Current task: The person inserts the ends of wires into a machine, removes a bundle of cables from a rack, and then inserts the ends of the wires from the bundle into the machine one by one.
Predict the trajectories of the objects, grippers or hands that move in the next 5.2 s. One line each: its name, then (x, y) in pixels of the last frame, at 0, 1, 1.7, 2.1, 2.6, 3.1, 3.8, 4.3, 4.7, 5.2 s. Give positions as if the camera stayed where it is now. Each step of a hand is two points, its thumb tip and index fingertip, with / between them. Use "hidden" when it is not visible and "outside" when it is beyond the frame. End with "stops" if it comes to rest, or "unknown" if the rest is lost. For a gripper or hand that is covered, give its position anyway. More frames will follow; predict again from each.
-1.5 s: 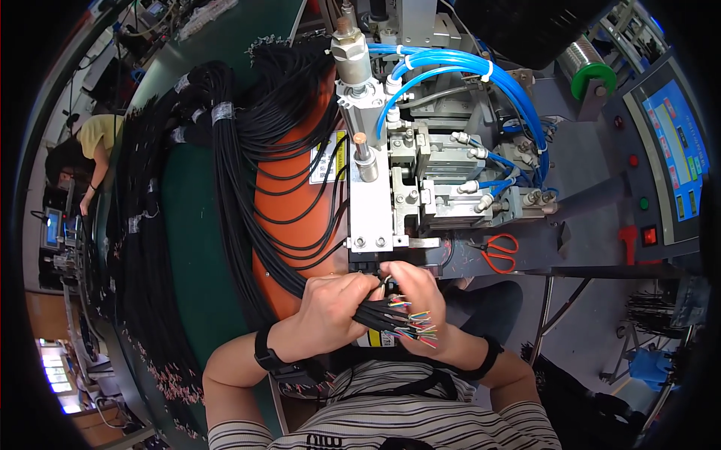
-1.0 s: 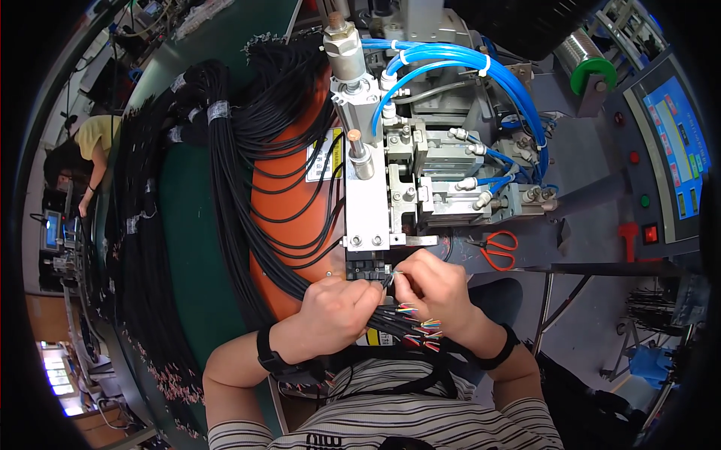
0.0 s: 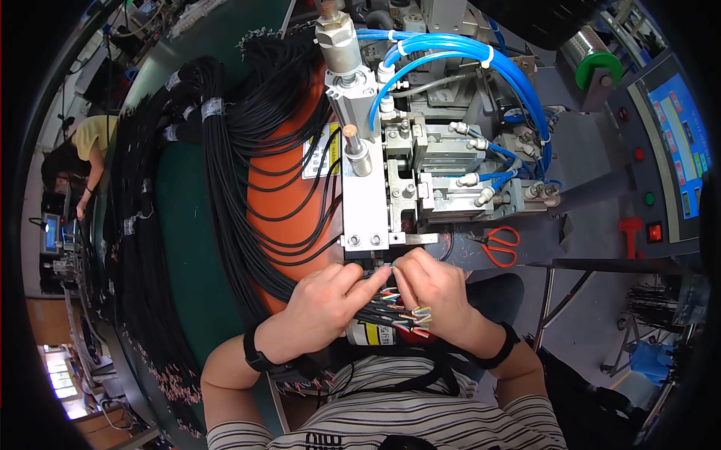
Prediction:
left hand: (352, 307)/(379, 270) (333, 289)/(345, 259) (361, 304)/(379, 277) (372, 305)/(379, 283) (377, 302)/(378, 284) (370, 312)/(385, 287) (361, 303)/(386, 271) (360, 293)/(381, 266) (328, 296)/(341, 269) (370, 300)/(372, 283)
right hand: (398, 271)/(399, 269) (399, 271)/(397, 264) (403, 285)/(391, 264) (389, 293)/(387, 261) (400, 282)/(383, 273) (398, 284)/(399, 281) (396, 273)/(401, 271) (399, 267)/(401, 262) (395, 274)/(396, 263) (396, 277)/(386, 267)

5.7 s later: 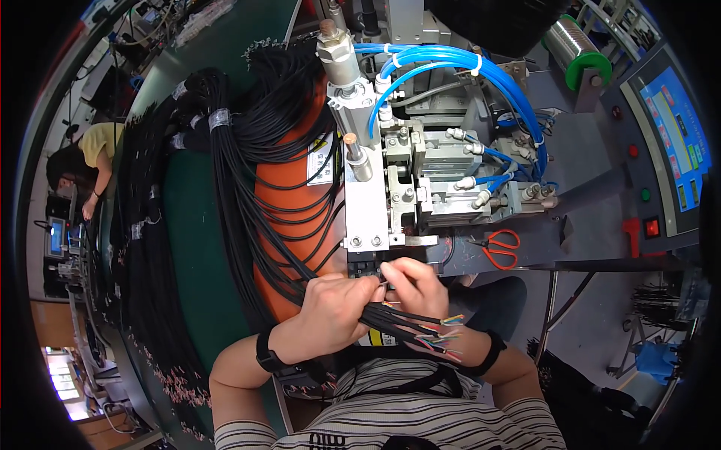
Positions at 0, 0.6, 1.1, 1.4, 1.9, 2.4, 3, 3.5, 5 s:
left hand: (376, 304)/(379, 288) (379, 306)/(374, 297) (369, 301)/(379, 274) (365, 300)/(381, 268) (369, 297)/(385, 272) (339, 293)/(351, 270) (386, 296)/(383, 287) (384, 294)/(380, 290) (372, 308)/(367, 299)
right hand: (377, 290)/(381, 269) (398, 283)/(385, 278) (400, 276)/(405, 274) (396, 275)/(403, 274) (397, 270)/(402, 267) (388, 278)/(391, 272) (389, 285)/(387, 267) (399, 283)/(389, 265) (393, 289)/(377, 280)

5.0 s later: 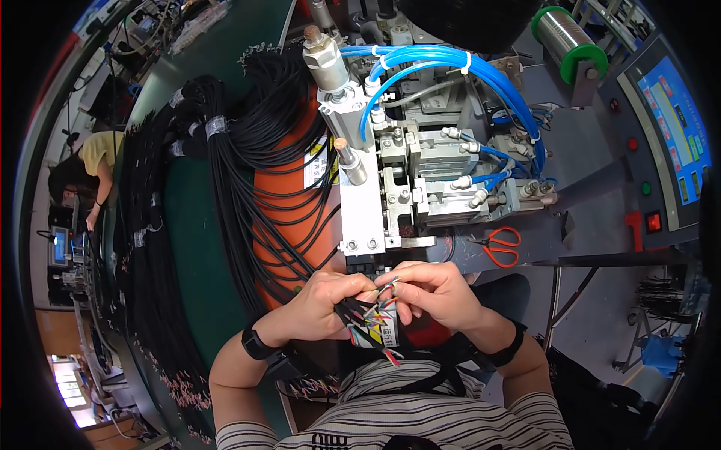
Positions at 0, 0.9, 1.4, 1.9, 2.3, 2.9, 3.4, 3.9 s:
left hand: (372, 309)/(368, 300) (364, 299)/(380, 269) (366, 304)/(389, 272) (366, 300)/(383, 273) (341, 296)/(360, 269) (349, 312)/(364, 282) (381, 305)/(384, 287) (382, 297)/(376, 295)
right hand: (392, 290)/(377, 281) (398, 278)/(407, 279) (399, 277)/(404, 276) (399, 271)/(402, 268) (407, 270)/(408, 263) (399, 289)/(390, 266) (399, 289)/(387, 281) (397, 288)/(389, 273)

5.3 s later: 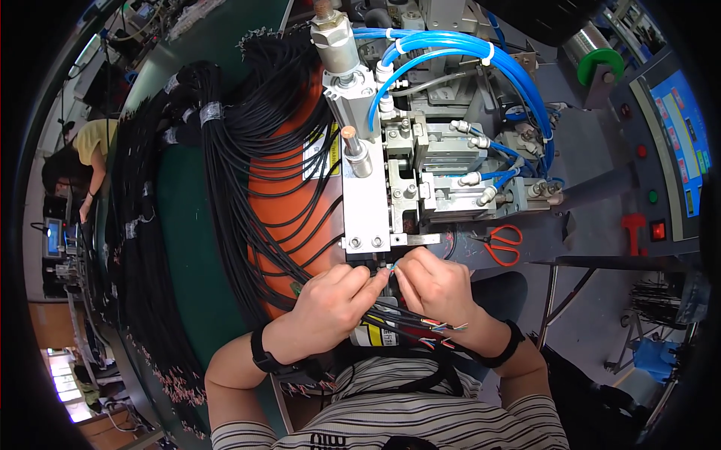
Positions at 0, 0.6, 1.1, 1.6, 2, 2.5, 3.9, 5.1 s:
left hand: (361, 305)/(384, 270) (365, 299)/(387, 269) (338, 290)/(348, 267) (348, 315)/(361, 287) (375, 295)/(376, 281) (381, 301)/(379, 290) (382, 300)/(377, 296) (366, 302)/(380, 276)
right hand: (398, 273)/(402, 269) (400, 269)/(404, 263) (380, 302)/(376, 281) (397, 283)/(387, 276) (403, 273)/(387, 270) (396, 287)/(387, 286) (401, 280)/(389, 283) (403, 276)/(406, 272)

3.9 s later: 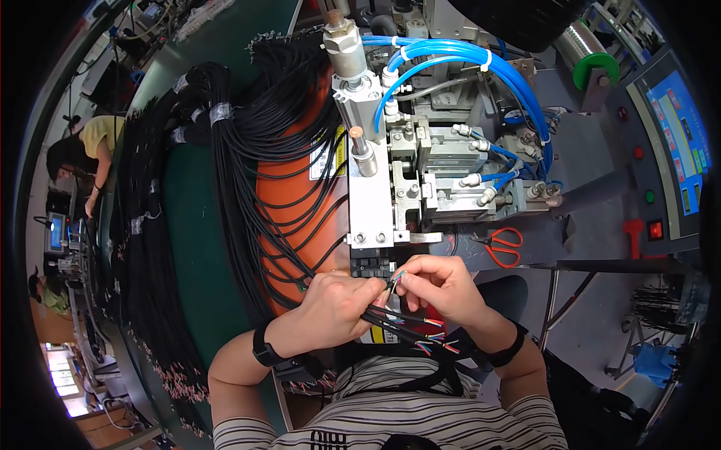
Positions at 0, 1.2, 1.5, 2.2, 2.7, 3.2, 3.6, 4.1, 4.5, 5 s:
bundle of black cables with colored wire ends: (250, 242) (248, 242) (248, 242) (248, 240) (247, 239) (236, 233) (246, 228) (249, 235) stops
left hand: (385, 297)/(380, 293) (370, 299)/(383, 273) (360, 301)/(382, 266) (363, 301)/(387, 274) (360, 292)/(379, 268) (348, 309)/(360, 284) (378, 311)/(378, 280) (376, 291)/(371, 277) (374, 290)/(372, 282) (382, 300)/(374, 288)
right hand: (403, 277)/(392, 280) (406, 274)/(409, 270) (403, 272)/(405, 269) (401, 272)/(402, 267) (402, 269)/(405, 267) (361, 320)/(357, 304) (383, 305)/(381, 291) (391, 283)/(385, 262) (399, 271)/(394, 266) (404, 273)/(395, 275)

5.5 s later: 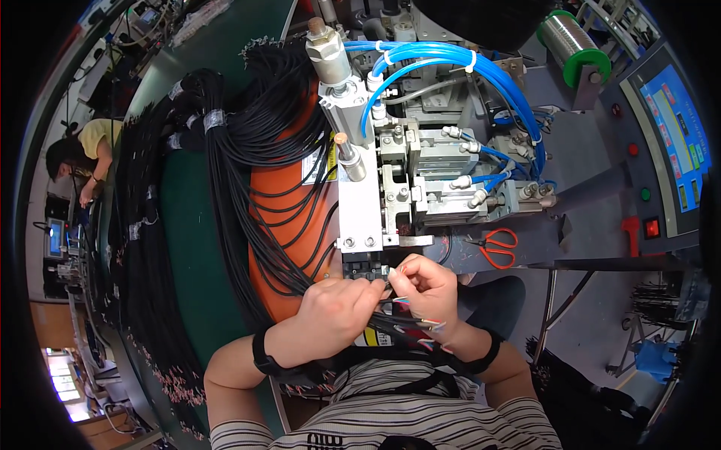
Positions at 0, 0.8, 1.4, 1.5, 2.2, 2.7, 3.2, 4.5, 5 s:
left hand: (381, 304)/(380, 289) (380, 306)/(373, 298) (357, 308)/(377, 273) (357, 310)/(377, 274) (352, 309)/(376, 275) (354, 304)/(377, 272) (364, 302)/(386, 270) (372, 303)/(379, 288) (379, 296)/(371, 291)
right hand: (388, 280)/(387, 271) (398, 284)/(391, 278) (397, 277)/(403, 277) (397, 279)/(402, 278) (396, 275)/(398, 274) (393, 273)/(397, 271) (396, 275)/(398, 269) (388, 291)/(381, 278) (391, 287)/(380, 273)

